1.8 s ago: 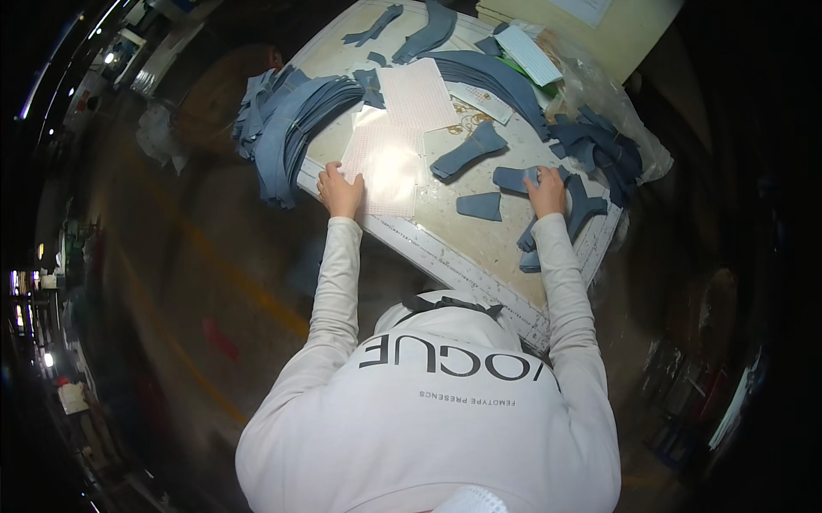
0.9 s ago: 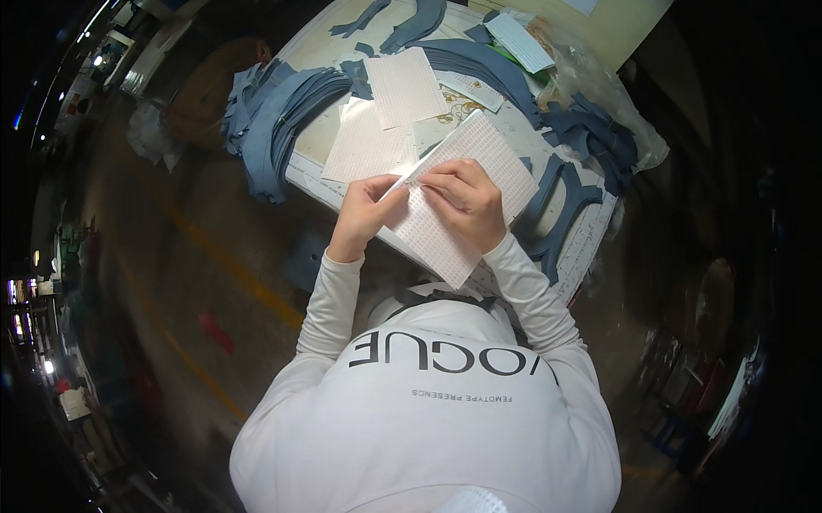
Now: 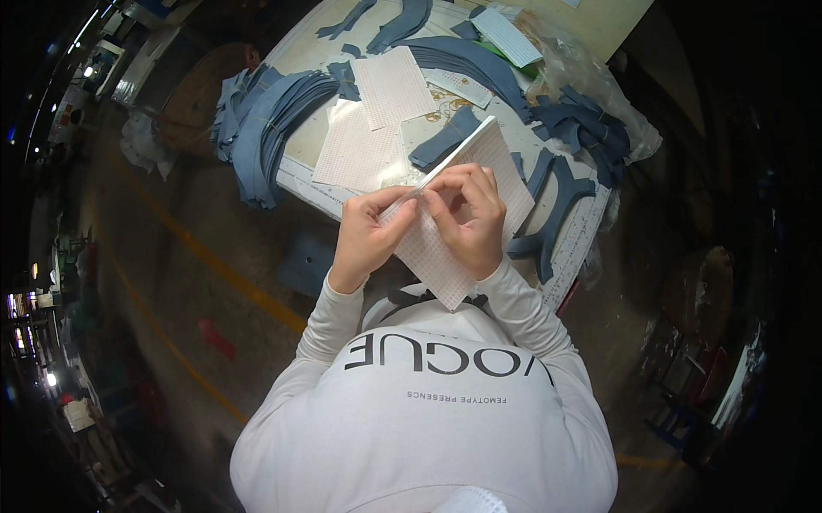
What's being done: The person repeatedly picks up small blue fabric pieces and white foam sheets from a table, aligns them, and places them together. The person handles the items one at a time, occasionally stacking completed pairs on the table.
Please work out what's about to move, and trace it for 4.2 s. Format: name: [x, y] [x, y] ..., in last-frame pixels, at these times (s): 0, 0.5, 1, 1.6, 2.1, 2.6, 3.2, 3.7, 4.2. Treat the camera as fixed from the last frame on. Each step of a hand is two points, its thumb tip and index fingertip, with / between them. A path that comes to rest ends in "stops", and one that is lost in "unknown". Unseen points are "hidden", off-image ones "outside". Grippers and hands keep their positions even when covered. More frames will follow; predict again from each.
pale pink label sheet: [460, 213] [419, 193] [424, 228] [426, 232] [424, 236] [417, 233] [359, 120] [391, 99] [391, 99]
left hand: [414, 203]/[418, 194] [369, 178]/[374, 164] [406, 205]/[403, 189] [422, 192]/[424, 190] [423, 193]/[425, 193] [412, 186]/[413, 188] [318, 120]/[321, 118] [467, 206]/[469, 187] [461, 206]/[463, 188]
right hand: [427, 193]/[434, 190] [570, 186]/[572, 186] [594, 236]/[598, 241] [445, 189]/[446, 181] [445, 189]/[445, 179] [446, 186]/[448, 159] [500, 181]/[509, 161] [479, 194]/[482, 192] [484, 191]/[485, 189]

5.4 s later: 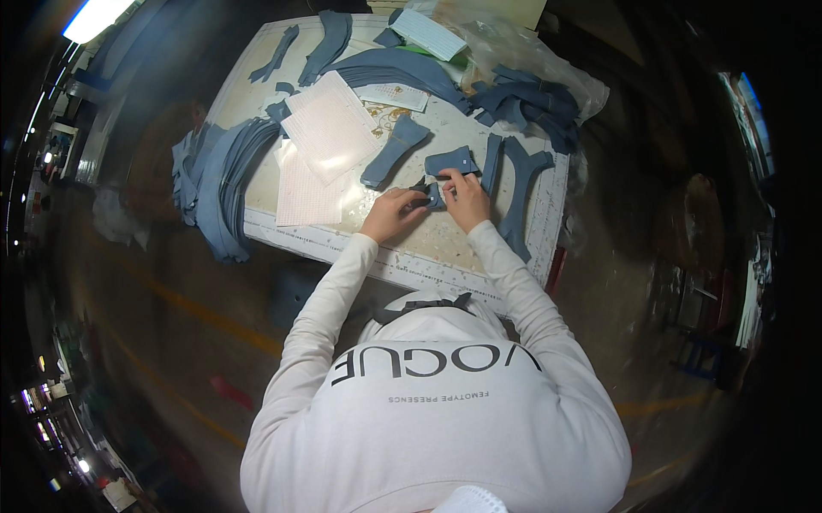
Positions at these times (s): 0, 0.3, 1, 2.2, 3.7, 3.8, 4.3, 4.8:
small tapered blue fabric stack: [428, 196] [424, 194] [438, 160] [424, 195] [406, 198] [406, 202] [426, 217] [394, 203]
left hand: [422, 211]/[423, 197] [421, 214]/[424, 199] [428, 172]/[422, 154] [426, 207]/[416, 184] [400, 200]/[416, 197] [397, 204]/[414, 203] [425, 234]/[424, 219] [388, 200]/[398, 207]
right hand: [447, 191]/[444, 176] [440, 198]/[435, 179] [452, 164]/[457, 155] [437, 170]/[423, 167] [437, 189]/[438, 176] [450, 185]/[446, 177] [446, 220]/[424, 185] [442, 230]/[451, 230]

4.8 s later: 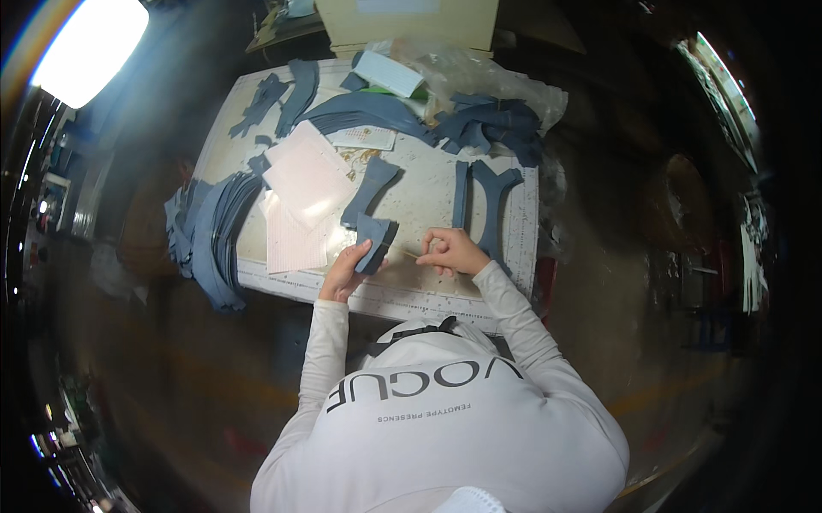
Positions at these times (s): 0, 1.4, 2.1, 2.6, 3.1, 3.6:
small tapered blue fabric stack: [374, 241] [370, 178] stops
stack of narrow blue fabric strips: [461, 200] [459, 209] [457, 205] [445, 207] [398, 249] [396, 255]
left hand: [367, 239]/[378, 244] [354, 176]/[347, 167] [466, 223]/[443, 191] [441, 222]/[437, 202] [396, 260]/[385, 244] [400, 269]/[392, 244]
right hand: [421, 261]/[430, 259] [458, 180]/[462, 158] [448, 195]/[446, 176] [461, 200]/[458, 190] [418, 255]/[412, 235] [413, 253]/[414, 227]

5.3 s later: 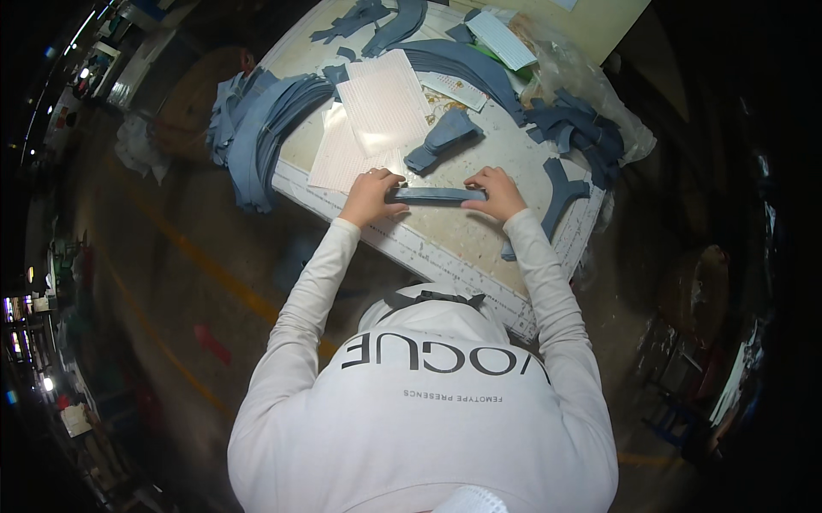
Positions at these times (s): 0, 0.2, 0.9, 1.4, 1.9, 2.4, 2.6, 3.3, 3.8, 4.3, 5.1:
pale pink label sheet: [345, 159] [345, 159] [285, 145] [444, 226] [467, 238] [461, 243] [462, 248] [460, 247] stops
left hand: [404, 203]/[401, 185] [399, 195]/[397, 176] [247, 154]/[241, 151] [406, 187]/[405, 177] [479, 204]/[482, 192] [474, 210]/[474, 207] [476, 214]/[474, 209] [469, 212]/[468, 207] [459, 214]/[458, 207] [421, 215]/[418, 215] [435, 244]/[391, 176]
right hand: [466, 202]/[470, 187] [469, 205]/[470, 190] [502, 208]/[505, 187] [475, 205]/[487, 166] [488, 209]/[518, 169] [497, 210]/[498, 198] [491, 217]/[493, 209] [496, 212]/[500, 210] [489, 212]/[495, 211] [494, 215]/[497, 213] [493, 208]/[505, 184]

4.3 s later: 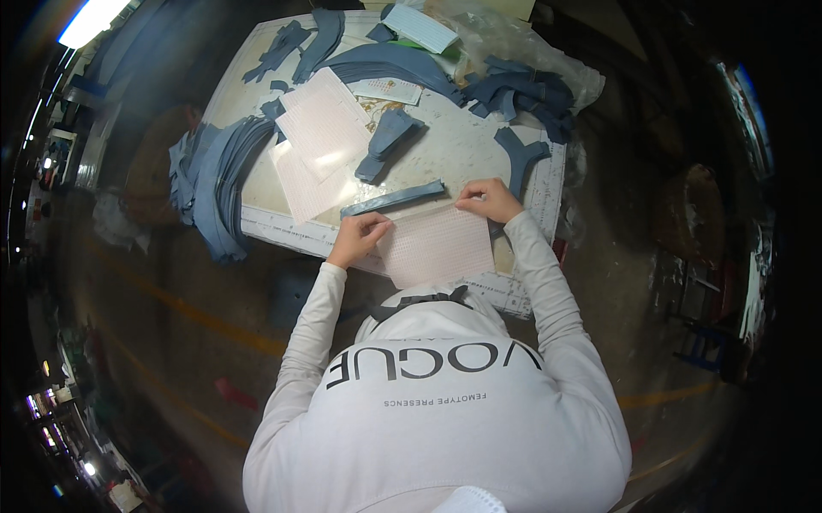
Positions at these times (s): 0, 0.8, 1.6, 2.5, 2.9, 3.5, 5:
pale pink label sheet: [437, 245] [428, 245] [424, 237] [428, 251] [427, 252] [415, 243] [417, 253]
left hand: [388, 226]/[386, 227] [403, 252]/[339, 200] [411, 249]/[379, 217] [388, 222]/[391, 220] [386, 222]/[389, 220] [376, 221]/[377, 218] [433, 217]/[426, 205]
right hand: [458, 205]/[462, 202] [454, 199]/[459, 172] [410, 258]/[413, 253] [402, 219]/[403, 215] [400, 220]/[401, 216] [446, 192]/[447, 185] [461, 230]/[461, 224]

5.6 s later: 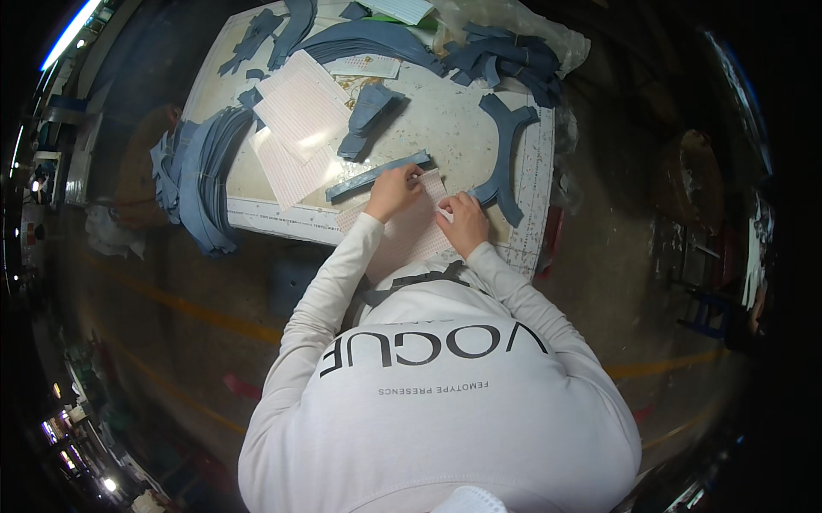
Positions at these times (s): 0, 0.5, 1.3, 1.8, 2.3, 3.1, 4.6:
right hand: [439, 217]/[444, 209] [437, 216]/[442, 215] [441, 165]/[444, 163] [441, 175]/[440, 169] [437, 177]/[433, 166] [434, 179]/[419, 153] [432, 181]/[412, 151]

